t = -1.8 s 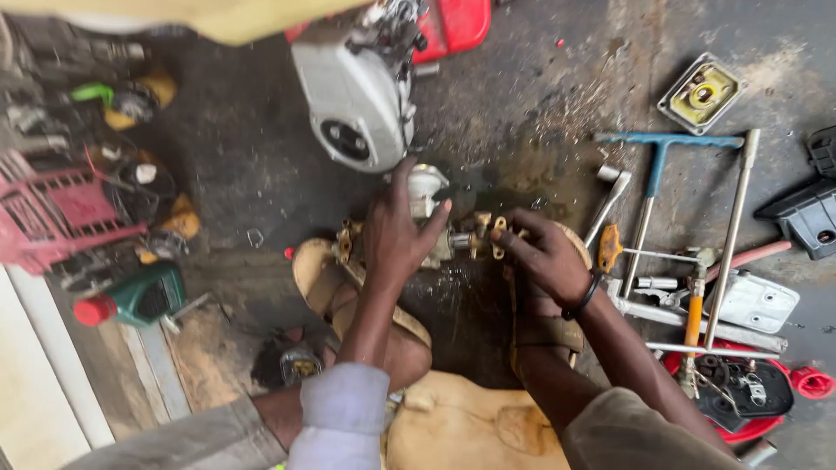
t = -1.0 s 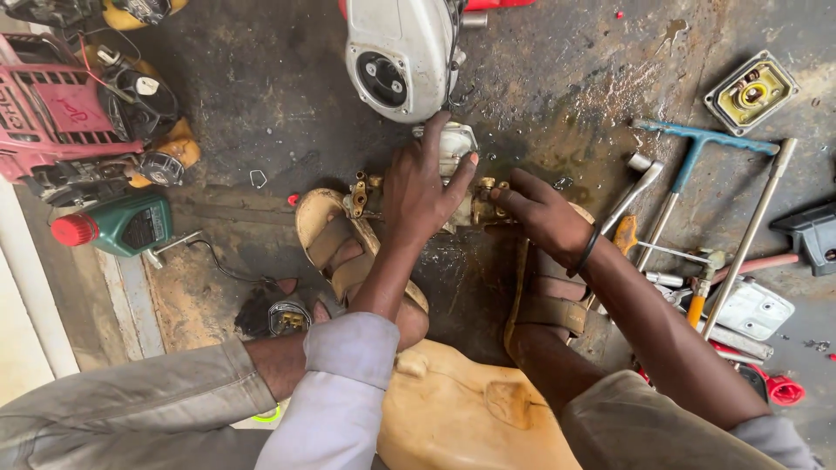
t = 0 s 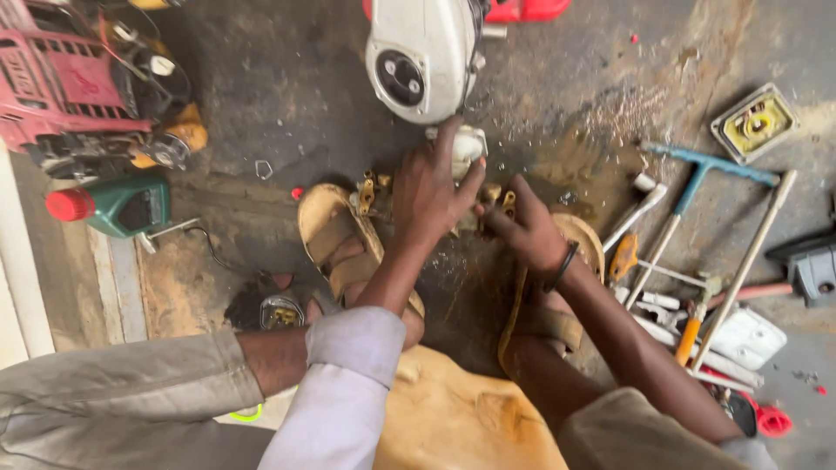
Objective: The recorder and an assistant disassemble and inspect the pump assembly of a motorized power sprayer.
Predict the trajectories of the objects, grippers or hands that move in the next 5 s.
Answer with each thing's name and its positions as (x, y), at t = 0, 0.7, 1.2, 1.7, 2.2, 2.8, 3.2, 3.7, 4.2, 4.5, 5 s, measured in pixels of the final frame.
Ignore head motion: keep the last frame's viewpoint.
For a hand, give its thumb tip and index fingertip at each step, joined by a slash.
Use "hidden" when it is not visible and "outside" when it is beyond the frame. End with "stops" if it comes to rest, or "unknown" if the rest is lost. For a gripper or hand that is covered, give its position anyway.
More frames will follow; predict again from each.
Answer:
metal sprayer pump assembly: (451, 187) (449, 189) (460, 187) (457, 184) (449, 185) (443, 180) (450, 177) (455, 180) (479, 178) (474, 164) (499, 181)
brass threaded end flange: hidden (534, 219) (522, 225) (518, 211) (513, 213) (507, 214) (507, 211) (502, 216) (499, 207) stops
left hand: (479, 163)/(455, 115) (476, 164)/(455, 117) (482, 161)/(462, 113) (479, 157)/(463, 111) (471, 158)/(450, 112) (491, 237)/(515, 171) (473, 229)/(519, 168) (516, 240)/(536, 189) (520, 227)/(541, 188) (499, 217)/(524, 179) (527, 228)/(548, 191)
right hand: (484, 205)/(491, 188) (558, 209)/(577, 179) (529, 250)/(535, 217) (528, 227)/(530, 202) (524, 230)/(529, 203) (534, 236)/(531, 194) (539, 237)/(534, 193) (523, 229)/(533, 194) (717, 370)/(734, 355) (710, 443)/(732, 432) (683, 398)/(686, 380)

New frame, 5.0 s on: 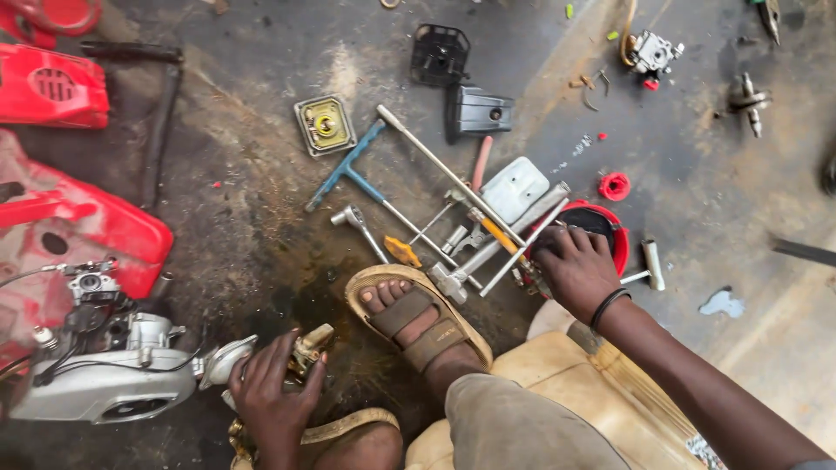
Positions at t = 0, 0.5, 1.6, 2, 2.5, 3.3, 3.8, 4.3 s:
metal sprayer pump assembly: (255, 383) (246, 388) (239, 407) (237, 408) (236, 408) (227, 420) (224, 423) (219, 425)
long metal bolt: hidden hidden hidden (322, 346) (315, 361) (309, 367) stops
left hand: (320, 359)/(293, 332) (319, 360)/(292, 333) (315, 368)/(282, 344) (311, 369)/(276, 346) (311, 371)/(274, 344) (247, 384)/(248, 363) (250, 382)/(256, 368) (245, 384)/(251, 370)
right hand: (550, 272)/(538, 258) (547, 284)/(542, 269) (380, 293)/(372, 266) (336, 336)/(337, 324) (316, 361)/(325, 346) (309, 367)/(317, 353) (305, 369)/(322, 358) (302, 363)/(330, 358)

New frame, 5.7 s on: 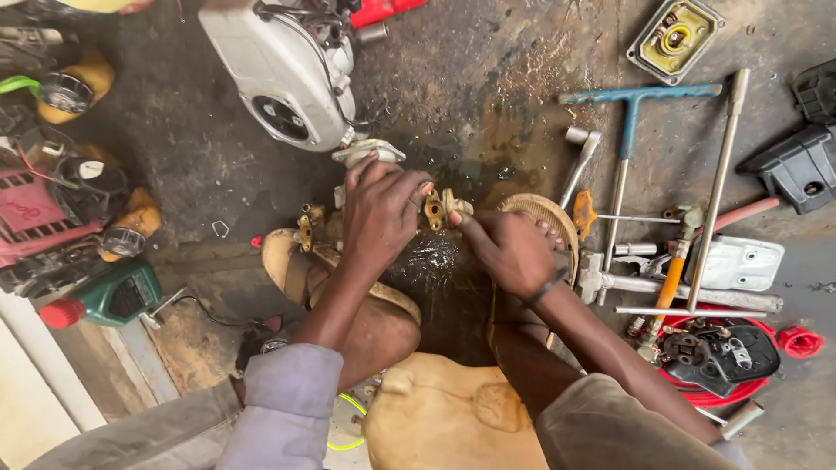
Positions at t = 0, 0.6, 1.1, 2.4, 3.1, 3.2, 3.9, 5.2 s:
long silver T-handle socket wrench: (716, 191) (716, 191) (716, 191) (716, 191) (716, 191) (716, 191) (716, 191) (742, 198)
metal sprayer pump assembly: (370, 200) (403, 197) (393, 200) (366, 203) (365, 212) (364, 213) (376, 209) (383, 213)
long metal bolt: hidden hidden hidden (455, 190) (445, 197) (443, 202) (450, 204) (443, 205)
left hand: (420, 188)/(426, 178) (435, 193)/(433, 185) (434, 194)/(426, 193) (414, 185)/(413, 191) (369, 160)/(329, 161) (365, 157)/(324, 172) (402, 181)/(359, 184) (403, 182)/(361, 183)
right hand: (456, 219)/(474, 242) (645, 300)/(655, 307) (697, 359)/(715, 348) (469, 182)/(478, 184) (447, 181)/(460, 193) (448, 189)/(461, 191) (456, 201)/(472, 196) (693, 255)/(745, 251)

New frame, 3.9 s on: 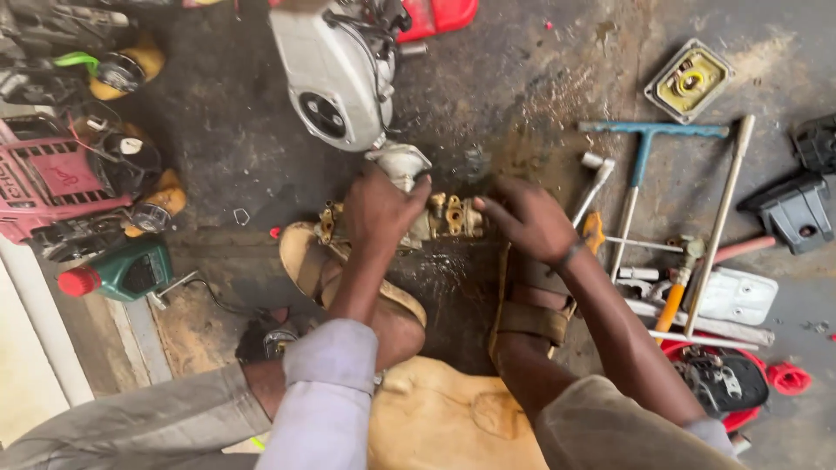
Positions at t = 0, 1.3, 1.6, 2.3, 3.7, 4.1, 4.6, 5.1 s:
long silver T-handle socket wrench: (718, 226) (730, 232) (792, 266) (669, 247) (637, 189) (646, 176) stops
long metal bolt: (475, 202) (469, 203) (469, 203) (469, 203) (469, 203) (437, 190) (445, 206) (434, 209)
right hand: (478, 202)/(490, 201) (686, 278)/(733, 278) (746, 317)/(773, 298) (766, 315)/(760, 288) (685, 174)/(632, 195) (784, 133)/(692, 125) (771, 157)/(800, 121) (761, 163)/(762, 117)

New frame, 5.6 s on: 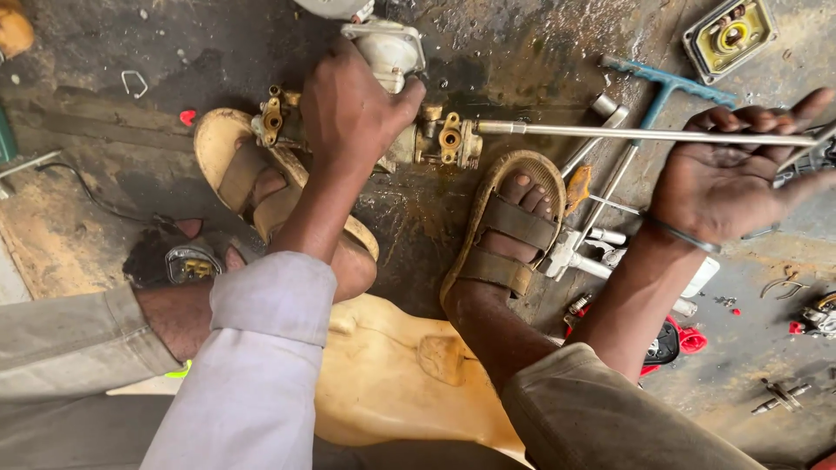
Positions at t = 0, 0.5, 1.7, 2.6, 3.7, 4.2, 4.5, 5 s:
right hand: outside/(808, 114) (795, 136)/outside (748, 146)/(765, 115) (745, 144)/(806, 118) (812, 167)/(794, 108) (795, 130)/(780, 121) (802, 129)/(781, 118) (826, 150)/(762, 92)

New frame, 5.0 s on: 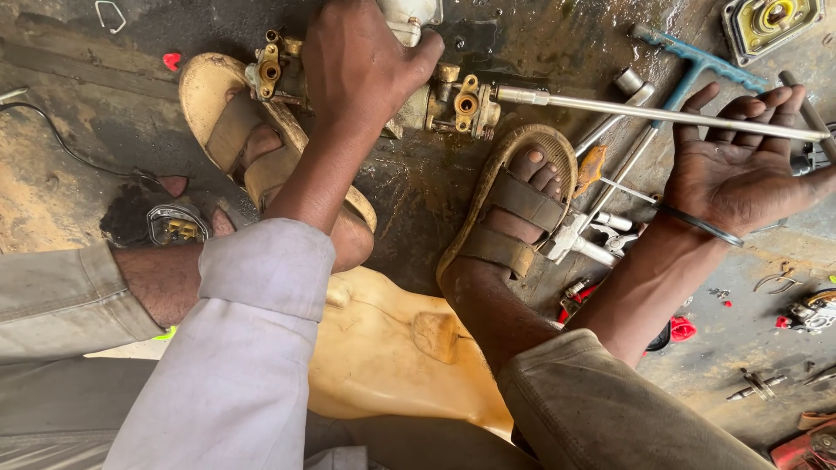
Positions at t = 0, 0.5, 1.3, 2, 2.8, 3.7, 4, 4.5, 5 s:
long silver T-handle socket wrench: (662, 115) (656, 128) (666, 123) (660, 111) (662, 96) (662, 101) (661, 81) (668, 95) (690, 115)
left hand: (429, 36)/(377, 7) (433, 38)/(378, 7) (431, 33)/(372, 6) (431, 37)/(377, 20) (431, 35)/(374, 11) (431, 39)/(379, 16) (434, 33)/(387, 28) (437, 25)/(389, 31) (434, 29)/(386, 37)
right hand: outside/(797, 89) outside/(791, 144) outside/(800, 110) outside/(821, 101) outside/(829, 84) outside/(812, 106) outside/(824, 58) outside outside/(824, 153)

